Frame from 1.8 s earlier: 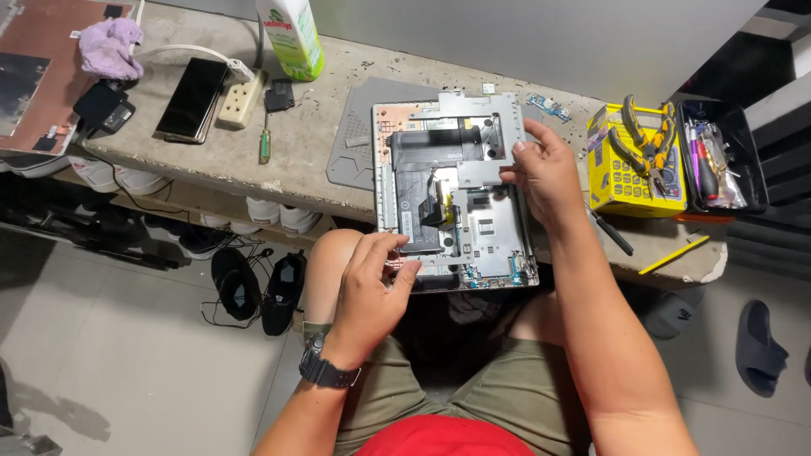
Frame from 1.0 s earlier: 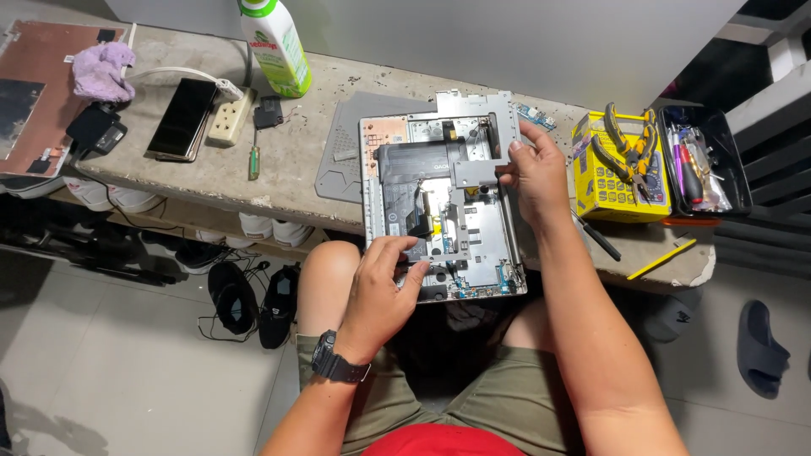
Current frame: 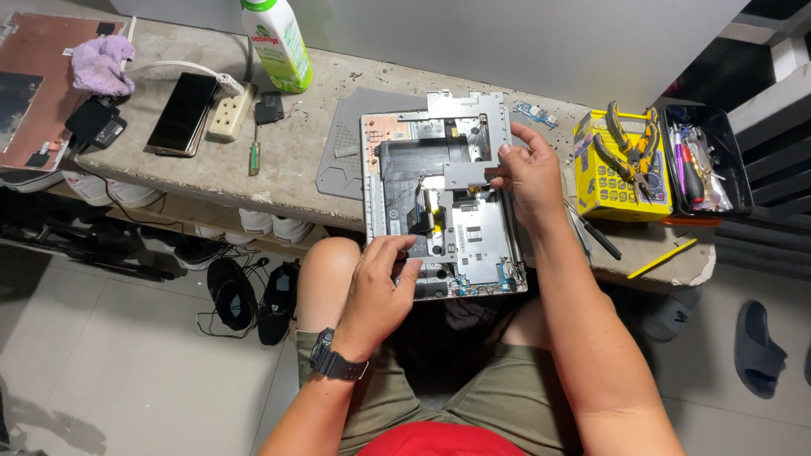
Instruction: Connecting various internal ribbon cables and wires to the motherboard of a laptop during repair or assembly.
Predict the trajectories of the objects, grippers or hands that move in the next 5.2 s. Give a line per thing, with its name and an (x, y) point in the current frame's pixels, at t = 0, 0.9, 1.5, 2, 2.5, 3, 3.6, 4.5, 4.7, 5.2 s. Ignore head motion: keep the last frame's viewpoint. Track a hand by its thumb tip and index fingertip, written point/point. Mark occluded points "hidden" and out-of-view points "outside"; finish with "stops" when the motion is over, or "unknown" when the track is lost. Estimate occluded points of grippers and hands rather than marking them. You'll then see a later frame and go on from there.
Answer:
silver metal bracket frame: (466, 174) (458, 182) (460, 184) (470, 174) (426, 175) (406, 174) (410, 184) (415, 166) (419, 171) (437, 173)
long black ribbon cable: (454, 144) (454, 144) (454, 144) (454, 144) hidden hidden (460, 150) (496, 171) stops
left hand: (418, 259)/(416, 238) (365, 246)/(382, 226) (376, 239)/(386, 218) (448, 158)/(442, 115) (412, 135)/(409, 66) (382, 129)/(372, 93) (386, 135)/(376, 105) (385, 108)/(369, 114) (390, 106)/(377, 111) (416, 110)/(403, 114)
right hand: (505, 147)/(513, 128) (491, 159)/(502, 135) (493, 161)/(504, 136) (509, 147)/(520, 123) (464, 134)/(469, 107) (447, 144)/(451, 121) (464, 126)/(460, 119) (514, 166)/(509, 160) (512, 168)/(507, 161) (518, 172)/(514, 165)

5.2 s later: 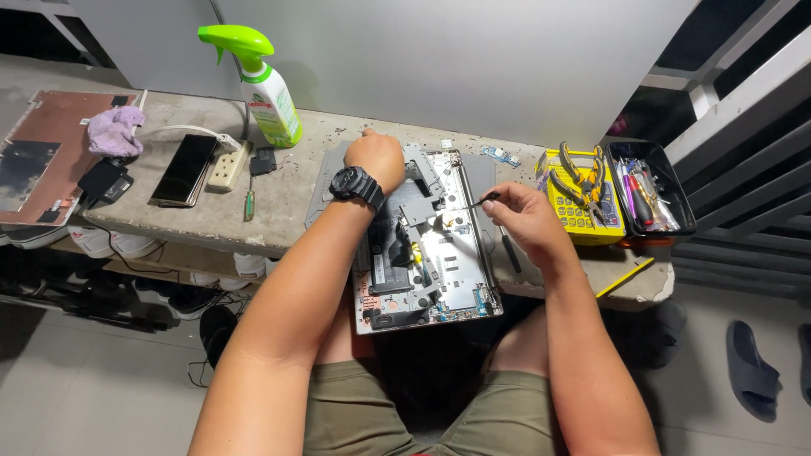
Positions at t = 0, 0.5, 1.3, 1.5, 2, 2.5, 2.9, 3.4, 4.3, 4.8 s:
long black ribbon cable: (470, 206) (473, 213) (472, 215) (473, 214) (471, 216) (469, 217) (469, 217) (468, 218) (429, 196) (429, 196)
left hand: (393, 156)/(382, 160) (416, 172)/(411, 159) (416, 170)/(411, 148) (413, 172)/(408, 150) (403, 172)/(407, 159) (403, 177)/(411, 163) (400, 174)/(411, 161) (403, 173)/(418, 161) (404, 174)/(417, 163) (404, 243)/(394, 220)
right hand: (484, 204)/(480, 198) (488, 206)/(484, 201) (482, 206)/(479, 203) (484, 206)/(482, 205) (485, 212)/(482, 209) (485, 211)/(482, 210) (484, 214)/(481, 211) (485, 217)/(483, 212) (482, 232)/(484, 221) (424, 265)/(410, 248)

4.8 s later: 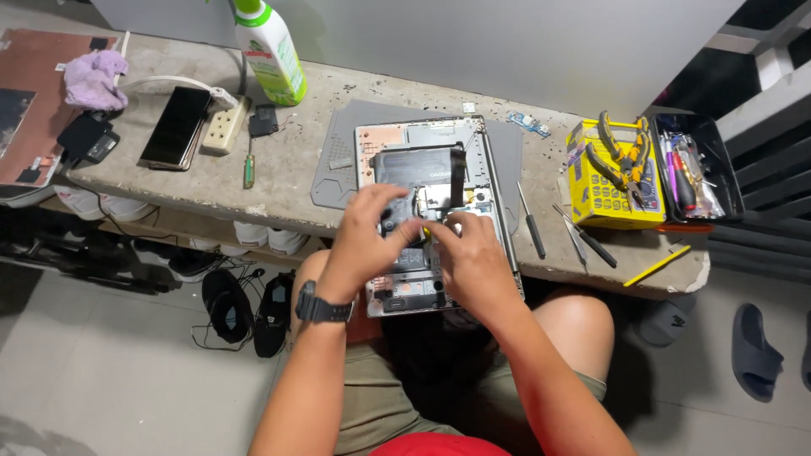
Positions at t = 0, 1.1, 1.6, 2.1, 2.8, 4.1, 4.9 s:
left hand: (423, 221)/(411, 194) (412, 251)/(401, 231) (415, 251)/(404, 231) (417, 251)/(406, 231) (416, 251)/(407, 231) (425, 150)/(447, 128) (417, 136)/(422, 99)
right hand: (441, 245)/(427, 225) (433, 241)/(435, 227) (511, 186)/(502, 172) (495, 184)/(491, 179) (439, 200)/(427, 194) (499, 174)/(496, 153) (505, 167)/(498, 157)

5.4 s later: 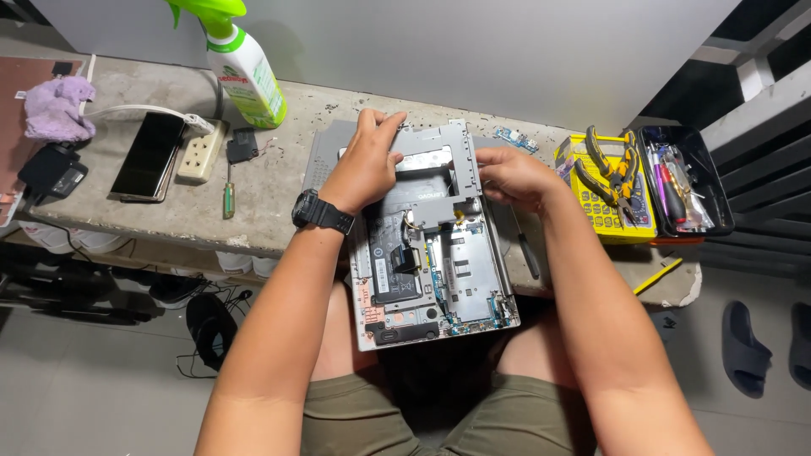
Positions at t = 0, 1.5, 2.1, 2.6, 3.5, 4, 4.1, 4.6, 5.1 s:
long black ribbon cable: (451, 181) (451, 181) (451, 181) (451, 181) (451, 181) (451, 181) (446, 196) (461, 197) (451, 239)
left hand: (398, 158)/(402, 117) (404, 165)/(412, 149) (403, 163)/(413, 151) (396, 164)/(405, 166) (419, 209)/(420, 207) (433, 227)/(432, 211) (432, 234)/(432, 212) (428, 228)/(426, 206) (428, 228)/(427, 210)
right hand: (476, 174)/(452, 161) (501, 165)/(496, 148) (499, 213)/(474, 199) (491, 215)/(472, 205) (481, 212)/(464, 205) (481, 213)/(462, 206) (476, 208)/(458, 200) (459, 220)/(460, 215) (465, 257)/(461, 250)

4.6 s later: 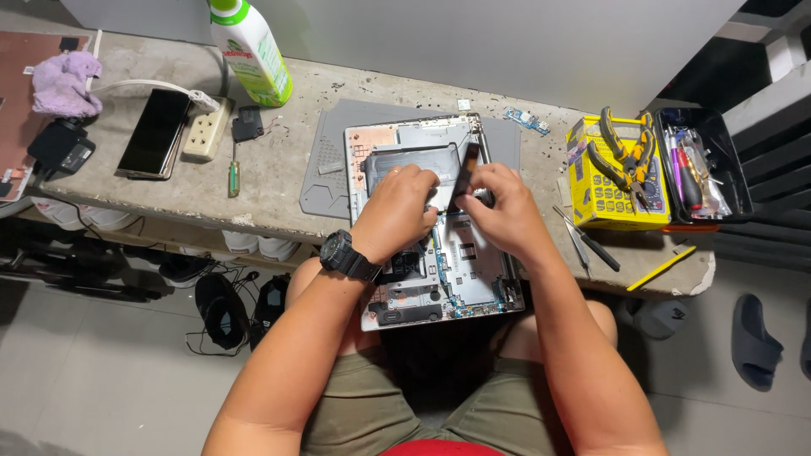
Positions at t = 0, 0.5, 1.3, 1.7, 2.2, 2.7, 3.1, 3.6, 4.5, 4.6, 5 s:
silver metal bracket frame: (444, 199) (447, 197) (435, 189) (427, 188) (421, 192) stops
long black ribbon cable: (465, 175) (459, 225) (469, 232) (460, 237) (452, 236) (456, 237) (458, 238) (462, 237) (455, 242) stops
short wide black ribbon cable: (405, 261) (405, 261) (405, 261) (405, 261) (405, 261) (405, 261) (410, 240) (407, 239) stops
left hand: (433, 210)/(431, 188) (432, 209)/(432, 191) (398, 201)/(408, 196) (401, 184)/(408, 178) (399, 182)/(405, 167) (394, 229)/(405, 201) (408, 239)/(407, 233) (384, 237)/(415, 243) (375, 241)/(404, 246) stops
right hand: (464, 201)/(465, 197) (469, 239)/(465, 232) (466, 244)/(465, 226) (449, 229)/(444, 195) (443, 210)/(428, 193) (441, 209)/(428, 190) (442, 207)/(429, 189) (443, 208)/(431, 191) (444, 210)/(429, 206) stops

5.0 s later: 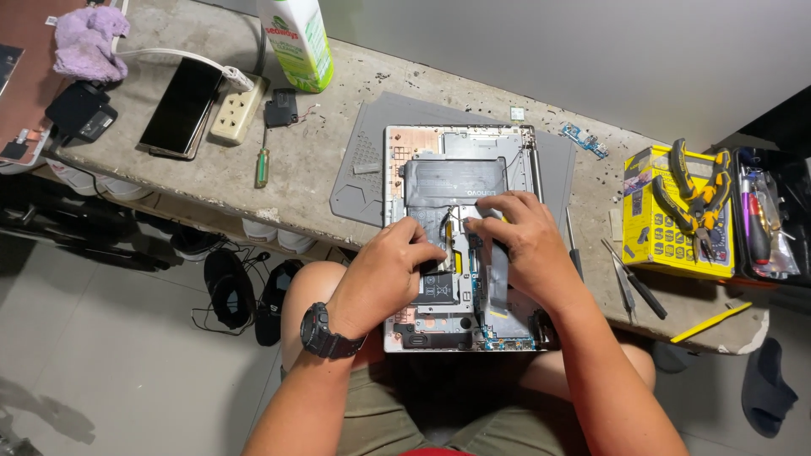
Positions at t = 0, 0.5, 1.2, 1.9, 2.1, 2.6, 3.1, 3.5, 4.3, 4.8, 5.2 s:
silver metal bracket frame: (469, 215) (468, 219) (468, 220) (470, 221) (469, 222) (474, 222) (477, 224) (477, 224) (474, 223) (484, 218) (493, 218)
long black ribbon cable: (497, 272) (490, 287) (491, 287) (502, 285) (504, 286) (518, 259) (522, 229) stops
left hand: (408, 258)/(439, 263) (433, 239)/(447, 219) (447, 279)/(443, 250) (438, 277)/(439, 251) (438, 277)/(439, 251) (439, 278)/(439, 250) (439, 278)/(441, 250) (443, 281)/(442, 248) (432, 277)/(428, 251) (431, 277)/(428, 250) (442, 281)/(440, 248)
right hand: (483, 236)/(470, 232) (472, 254)/(461, 240) (483, 254)/(473, 256) (480, 240)/(470, 221) (483, 239)/(474, 220) (494, 231)/(484, 213) (527, 244)/(564, 196) (488, 308)/(490, 291) (456, 306)/(456, 304) (460, 306)/(463, 303) (485, 311)/(485, 304)

